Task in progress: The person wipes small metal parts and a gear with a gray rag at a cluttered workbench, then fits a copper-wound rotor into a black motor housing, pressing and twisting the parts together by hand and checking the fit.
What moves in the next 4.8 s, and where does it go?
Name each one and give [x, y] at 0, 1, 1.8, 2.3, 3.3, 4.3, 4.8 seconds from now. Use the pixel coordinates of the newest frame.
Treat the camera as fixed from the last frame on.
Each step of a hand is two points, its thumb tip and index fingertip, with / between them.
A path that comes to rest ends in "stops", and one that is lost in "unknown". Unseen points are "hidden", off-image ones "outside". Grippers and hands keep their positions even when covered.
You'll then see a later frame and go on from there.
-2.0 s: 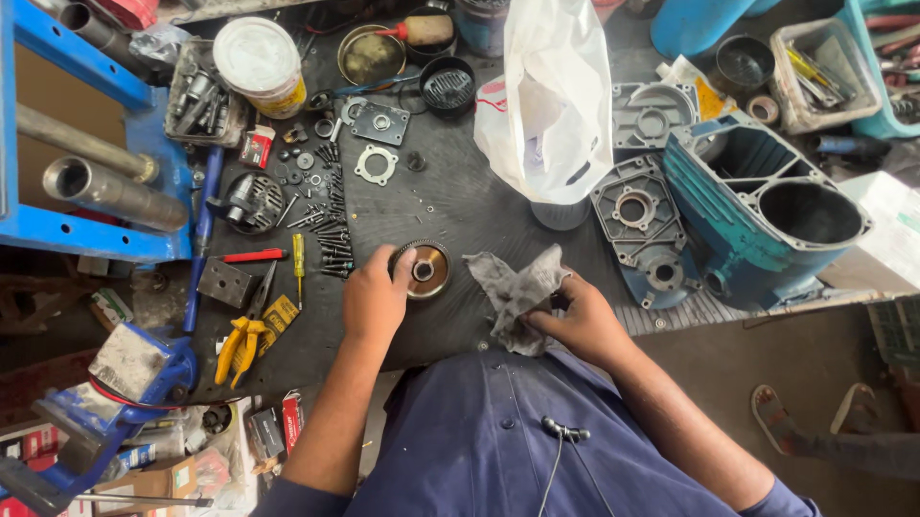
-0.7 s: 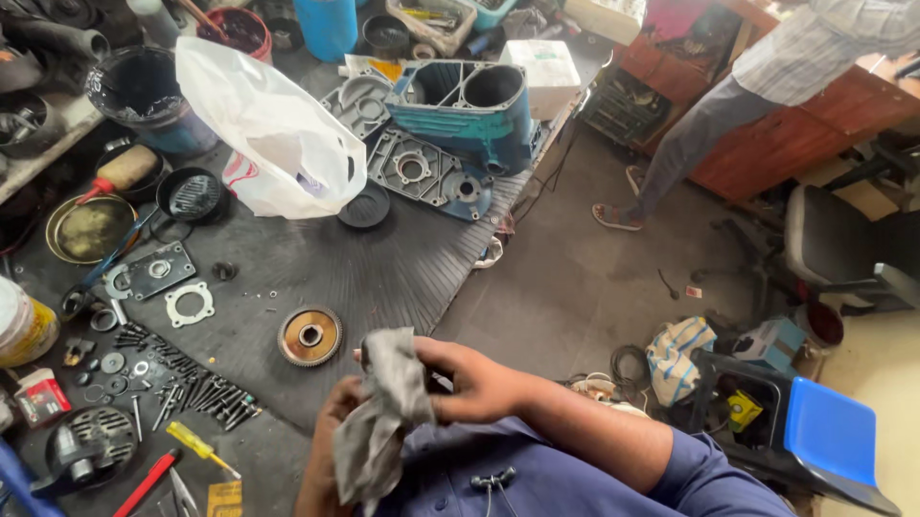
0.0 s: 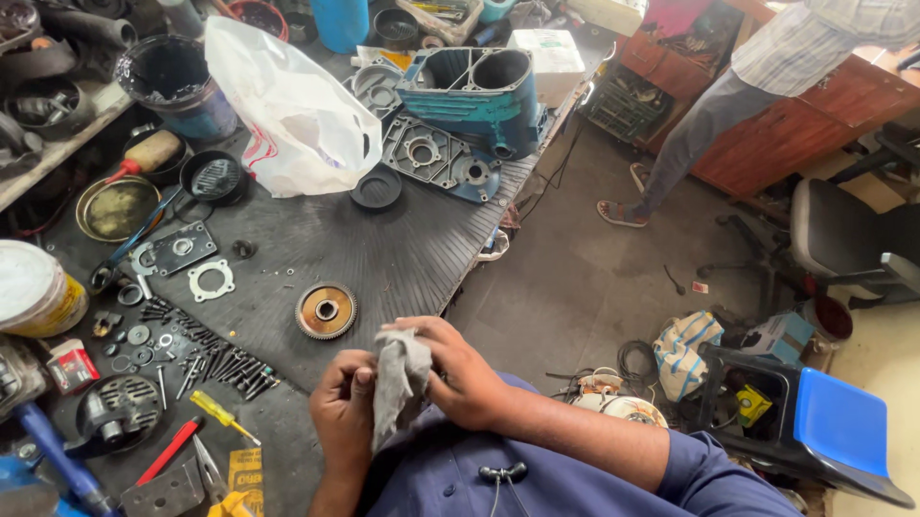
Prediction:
gray rag: [398, 381] [351, 366] [267, 327] [267, 327] [267, 327] [360, 332] [465, 317]
left hand: [368, 368]/[375, 367] [341, 362]/[332, 355] [374, 358]/[325, 318] [371, 359]/[343, 323] [394, 350]/[391, 332] [312, 330]/[336, 314] [455, 356]/[454, 306]
right hand: [420, 372]/[391, 345] [403, 379]/[387, 345] [412, 368]/[407, 314] [658, 235]/[740, 165] [597, 223]/[655, 165] [434, 371]/[419, 347] [460, 276]/[440, 285]

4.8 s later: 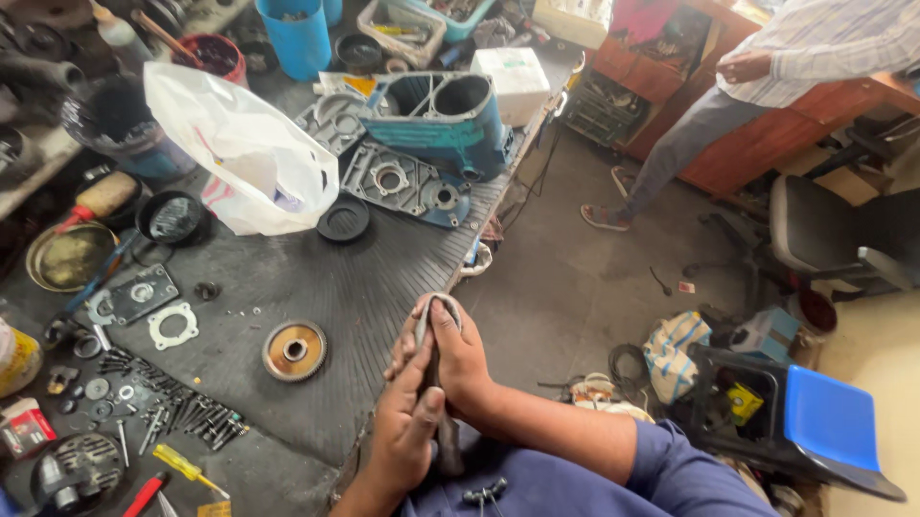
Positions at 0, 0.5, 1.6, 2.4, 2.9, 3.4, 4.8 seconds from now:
gray rag: [436, 359] [427, 388] [388, 387] [357, 364] [316, 397] [388, 358] [366, 445]
left hand: [432, 392]/[431, 336] [415, 393]/[410, 366] [414, 425]/[384, 357] [349, 388]/[319, 376] [265, 407]/[293, 380] [399, 409]/[383, 361] [351, 419]/[355, 407]
right hand: [435, 307]/[415, 317] [434, 320]/[427, 332] [432, 400]/[408, 383] [387, 367]/[363, 337] [377, 372]/[368, 334] [386, 336]/[368, 342] [436, 452]/[363, 432]

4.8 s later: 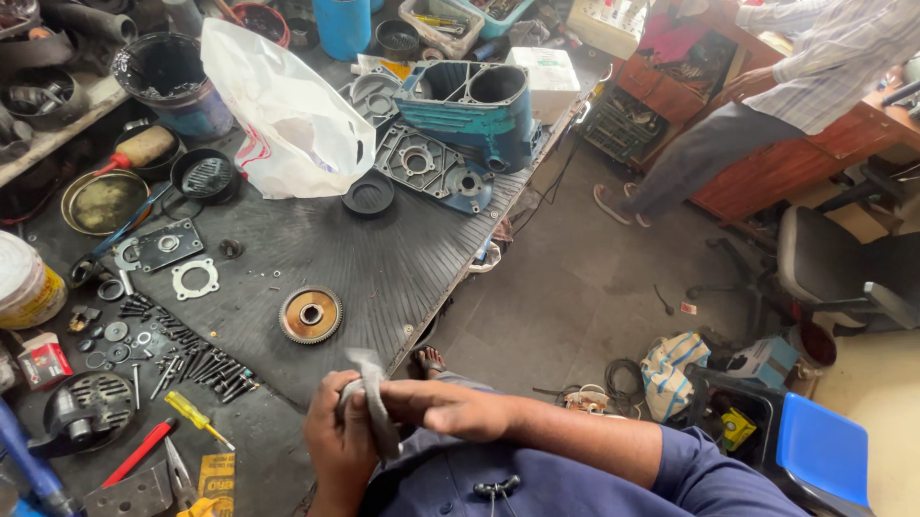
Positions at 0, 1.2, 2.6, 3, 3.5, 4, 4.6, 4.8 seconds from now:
gray rag: [372, 402] [355, 379] [333, 310] [332, 314] [419, 263] [403, 218] [390, 310] [337, 324]
left hand: [353, 387]/[358, 378] [302, 367]/[324, 368] [294, 311]/[299, 298] [337, 320]/[313, 313] [395, 290]/[404, 250] [420, 260]/[411, 251] [366, 339]/[350, 313] [316, 333]/[303, 318]
right hand: [436, 421]/[364, 400] [401, 467]/[355, 395] [399, 367]/[333, 330] [385, 307]/[370, 311] [428, 275]/[400, 236] [405, 225]/[389, 229] [423, 283]/[367, 316] [380, 351]/[337, 334]

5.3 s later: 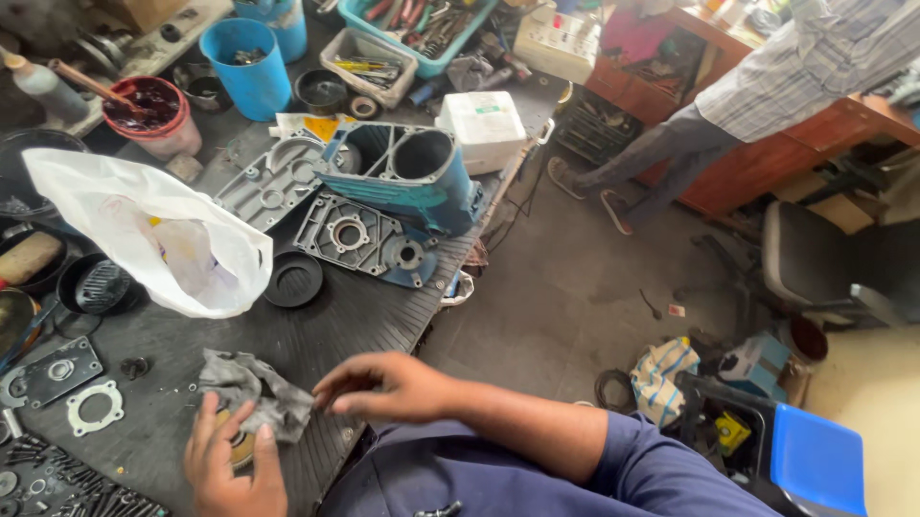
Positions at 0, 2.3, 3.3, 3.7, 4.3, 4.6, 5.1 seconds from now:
gray rag: [256, 392] [230, 380] stops
black motor housing: hidden hidden [416, 343] [399, 353] [396, 345] [390, 361] [377, 395]
cylindrical rotor with shaft: hidden hidden [425, 399] [428, 377] [422, 377] [406, 379] [342, 357]
left hand: [270, 426]/[252, 406] [370, 346]/[365, 334] [434, 439]/[385, 410] [444, 398]/[354, 397] [448, 388]/[385, 346] [442, 390]/[386, 371] [376, 342]/[332, 348]
right hand: [336, 407]/[313, 390] [675, 154]/[670, 131] [437, 406]/[411, 376] [427, 407]/[403, 369] [423, 407]/[403, 368] [425, 414]/[391, 373] [464, 427]/[387, 355]

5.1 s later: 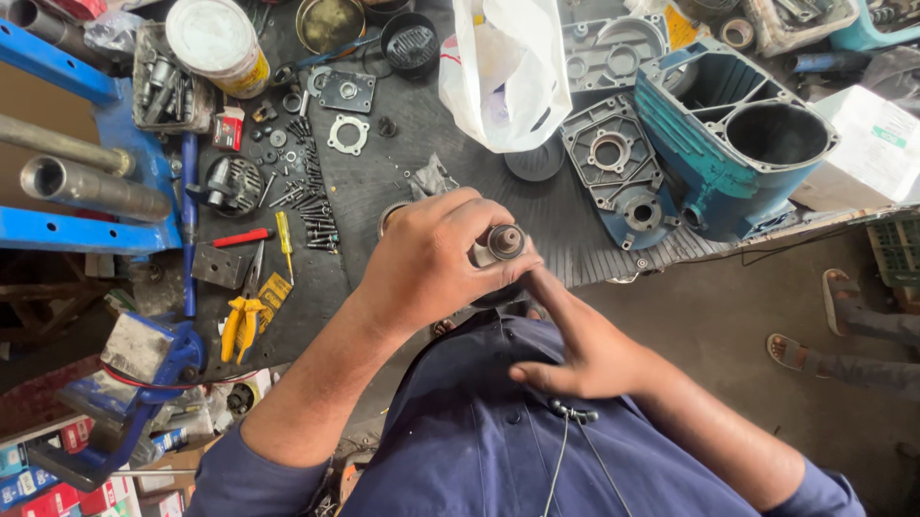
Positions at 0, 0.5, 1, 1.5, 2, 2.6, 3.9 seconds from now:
black motor housing: [500, 292] [495, 263] [548, 224] [551, 286] [556, 355] [543, 338] [557, 360]
cylindrical rotor with shaft: [502, 246] [484, 232] [520, 288] [553, 281] [546, 350] [541, 347] hidden
left hand: [531, 257]/[501, 233] [514, 245]/[477, 215] [510, 360]/[501, 337] [518, 420]/[421, 225] [604, 411]/[494, 293] [594, 405]/[480, 247] [587, 438]/[545, 321]
right hand: [525, 361]/[521, 264] [567, 239]/[500, 311] [513, 275]/[493, 276] [498, 337]/[486, 296] [514, 379]/[484, 335] [529, 341]/[514, 301] [515, 339]/[495, 294]

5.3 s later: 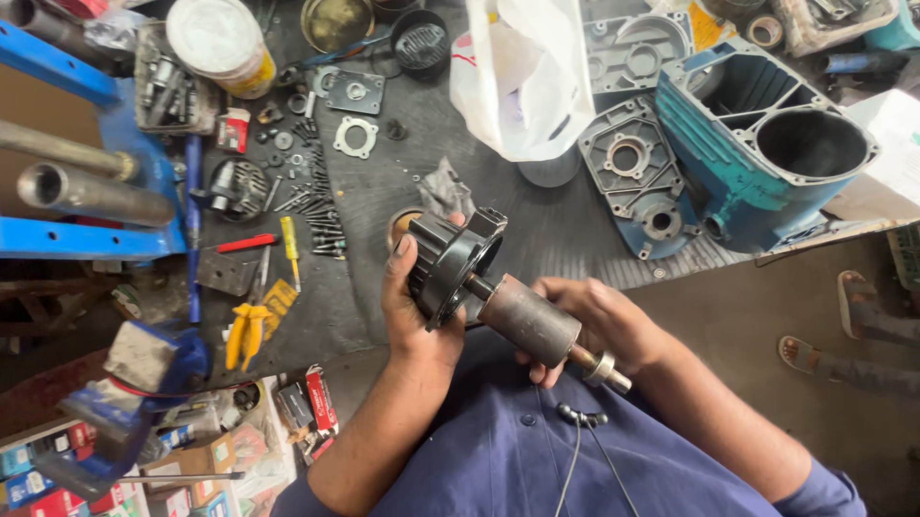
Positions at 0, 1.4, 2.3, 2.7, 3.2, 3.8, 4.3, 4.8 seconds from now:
black motor housing: [453, 264] [480, 241] [483, 237] [487, 246] [549, 281] [612, 328] [602, 315] [561, 277]
cylindrical rotor with shaft: [530, 320] [558, 293] [579, 278] [575, 290] [540, 277] [583, 330] [572, 318] [539, 288]
left hand: [400, 244]/[420, 221] [456, 218]/[440, 194] [449, 218]/[448, 196] [447, 220]/[456, 199] [602, 367]/[473, 195] [626, 402]/[570, 291] [628, 381]/[566, 271] [584, 326]/[515, 237]
right hand: [596, 284]/[519, 309] [572, 274]/[502, 299] [599, 243]/[577, 315] [601, 253]/[573, 328] [578, 352]/[529, 288] [555, 235]/[530, 240] [601, 272]/[522, 247] [566, 308]/[520, 235]

